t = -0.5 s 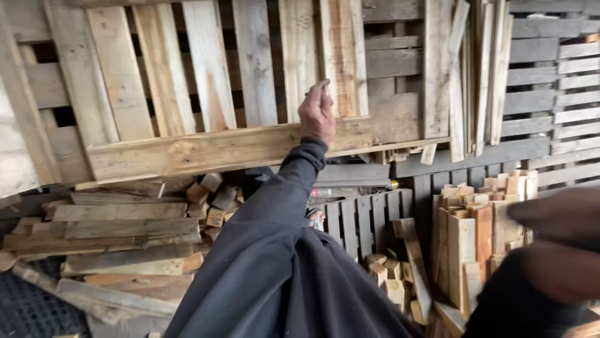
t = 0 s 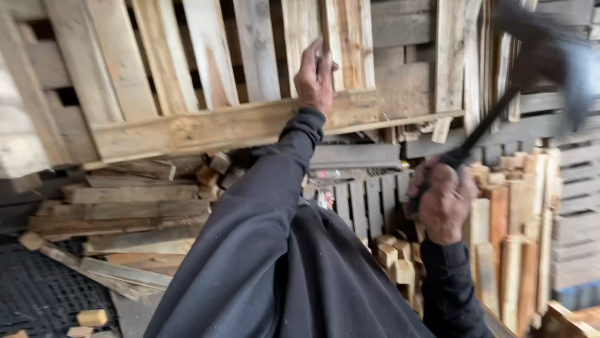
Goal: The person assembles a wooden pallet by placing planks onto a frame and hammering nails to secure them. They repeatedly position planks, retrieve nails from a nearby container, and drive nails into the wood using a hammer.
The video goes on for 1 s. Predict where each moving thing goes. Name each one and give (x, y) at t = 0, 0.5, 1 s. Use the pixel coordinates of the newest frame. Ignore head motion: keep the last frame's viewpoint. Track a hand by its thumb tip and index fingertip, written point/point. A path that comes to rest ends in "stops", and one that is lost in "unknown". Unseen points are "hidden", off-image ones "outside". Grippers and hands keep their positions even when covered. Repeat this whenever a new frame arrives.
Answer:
black claw hammer: (489, 117) (435, 141) (378, 155)
left hand: (328, 54)/(321, 37) (317, 46)/(321, 53) (294, 89)/(297, 93)
right hand: (438, 170)/(425, 173) (426, 177)/(401, 182) (388, 163)/(365, 176)

